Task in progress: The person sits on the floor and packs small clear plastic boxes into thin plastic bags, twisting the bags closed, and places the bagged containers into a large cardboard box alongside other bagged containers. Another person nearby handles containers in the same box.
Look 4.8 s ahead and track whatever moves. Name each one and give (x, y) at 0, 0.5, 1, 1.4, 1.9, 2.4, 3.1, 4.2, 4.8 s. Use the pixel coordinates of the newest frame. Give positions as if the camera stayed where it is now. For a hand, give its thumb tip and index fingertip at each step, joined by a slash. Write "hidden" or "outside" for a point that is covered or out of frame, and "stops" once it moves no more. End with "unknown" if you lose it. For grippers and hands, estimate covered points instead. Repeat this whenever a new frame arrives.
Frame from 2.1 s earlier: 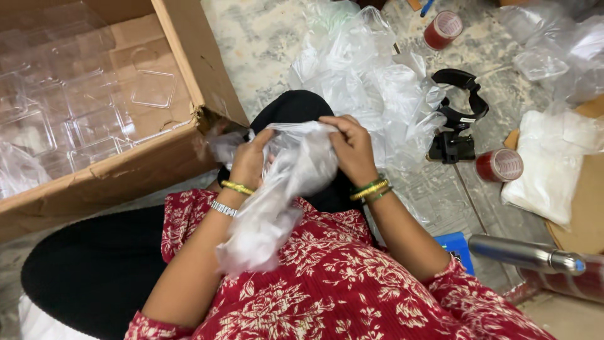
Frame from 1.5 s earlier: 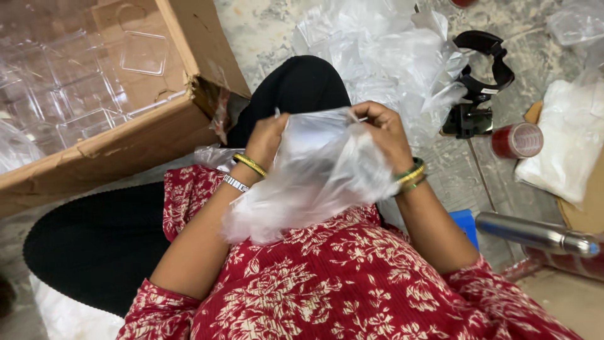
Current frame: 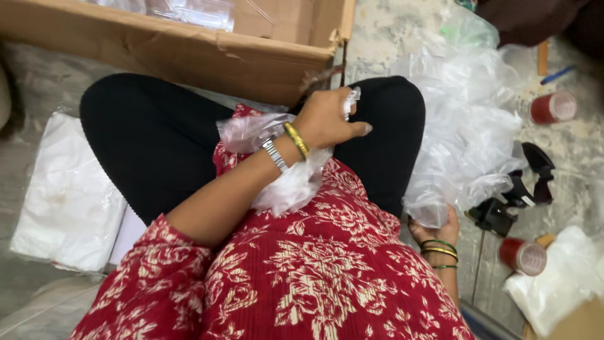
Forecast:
bunch of thin plastic bags: (288, 179) (233, 151) (93, 66) (78, 40) outside outside (160, 6) outside outside
thin clear plastic bag: (432, 194) (456, 156) hidden hidden hidden hidden hidden hidden hidden
left hand: (367, 129)/(350, 107) (237, 85)/(245, 74) outside outside outside outside outside outside outside
right hand: (445, 199)/(433, 190) (458, 155)/(456, 170) outside (219, 43)/(216, 18) outside outside outside outside outside

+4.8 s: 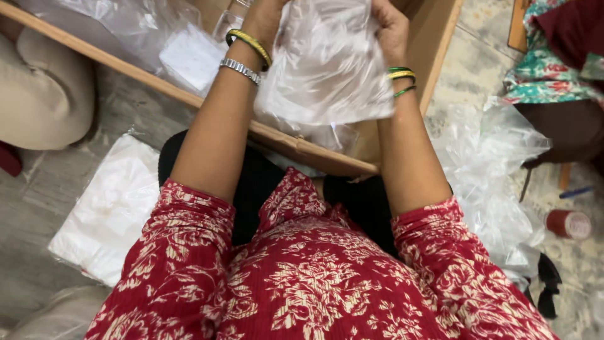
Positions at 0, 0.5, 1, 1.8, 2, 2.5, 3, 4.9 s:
bunch of thin plastic bags: (297, 80) (248, 101) (152, 143) (257, 113) (250, 114) (253, 109) (249, 100) hidden
thin clear plastic bag: (332, 66) hidden hidden (383, 23) (383, 23) (383, 23) (383, 23) hidden

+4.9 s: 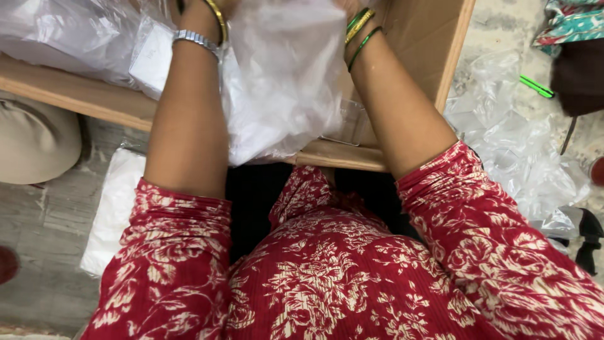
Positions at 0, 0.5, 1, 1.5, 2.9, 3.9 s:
bunch of thin plastic bags: hidden hidden (297, 121) (280, 100) (276, 84) (344, 219)
thin clear plastic bag: (293, 52) (329, 29) (352, 15) (355, 0) stops
small clear plastic box: hidden hidden hidden outside outside (378, 108)

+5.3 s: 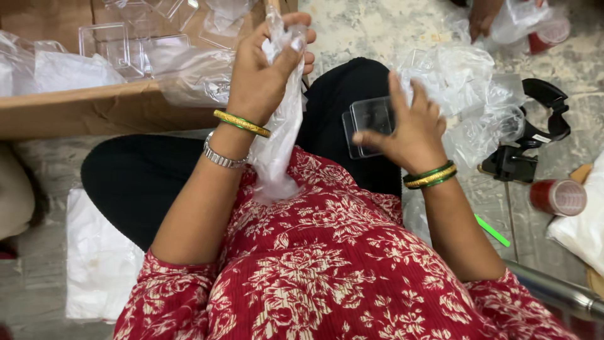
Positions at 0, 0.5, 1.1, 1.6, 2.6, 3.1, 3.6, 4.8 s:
bunch of thin plastic bags: (280, 127) (294, 129) (275, 163) (280, 162) (250, 174) (250, 166) (250, 166) (194, 170)
small clear plastic box: (371, 127) (365, 141) (365, 141) (365, 141) (365, 141) (362, 158) (395, 156) hidden
thin clear plastic bag: hidden hidden (337, 101) (322, 65) (371, 114) (374, 136) (381, 151) hidden
left hand: (303, 52)/(306, 30) (319, 75)/(317, 33) (326, 74)/(317, 61) (323, 98)/(323, 106) (341, 127)/(338, 136) (343, 127)/(338, 134) (339, 123)/(339, 138) (176, 138)/(151, 107)
right hand: (354, 135)/(394, 72) (336, 78)/(330, 52) (376, 77)/(371, 74) (456, 85)/(450, 84) (393, 139)/(386, 132) (394, 146)/(394, 136) (388, 147)/(398, 129) unknown

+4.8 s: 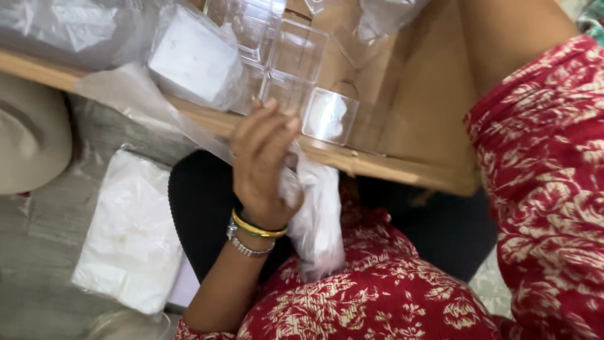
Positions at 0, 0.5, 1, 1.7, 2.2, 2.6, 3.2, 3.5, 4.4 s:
bunch of thin plastic bags: (311, 212) (315, 210) (324, 184) (387, 222) (353, 214) (372, 214) (334, 181) (347, 187) (295, 147)
small clear plastic box: hidden hidden hidden (473, 232) (473, 232) (473, 232) (473, 232) (457, 228) (413, 211)
thin clear plastic bag: hidden hidden hidden hidden (416, 216) (451, 241) (442, 197) (483, 243) (400, 201)
left hand: (293, 154)/(297, 123) (320, 144)/(322, 133) (308, 115)/(309, 90) (458, 183)/(453, 169) (438, 165)/(434, 164) (435, 170)/(431, 181) (412, 155)/(407, 167) (440, 175)/(432, 187) (398, 169)/(394, 156)

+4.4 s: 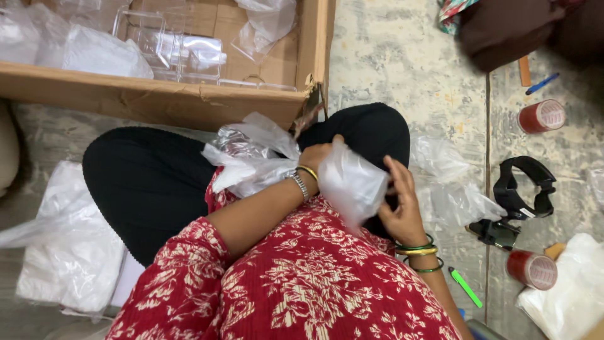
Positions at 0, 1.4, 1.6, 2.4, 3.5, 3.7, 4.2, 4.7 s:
bunch of thin plastic bags: (250, 161) (128, 143) (128, 138) (119, 112) (277, 169) (291, 184) (269, 131) (273, 156)
small clear plastic box: (357, 184) hidden outside outside hidden hidden hidden hidden
thin clear plastic bag: (351, 184) hidden outside stops
small clear plastic box: hidden hidden hidden (343, 42) (360, 173) stops
thin clear plastic bag: hidden hidden hidden hidden (351, 140) (345, 161) (353, 158) (334, 136)
left hand: (346, 159)/(341, 150) (204, 74)/(192, 46) (206, 77)/(185, 52) (170, 27)/(152, 12) (344, 124)/(337, 114) (349, 136)/(345, 126) (349, 150)/(345, 165) (359, 153)/(361, 163)

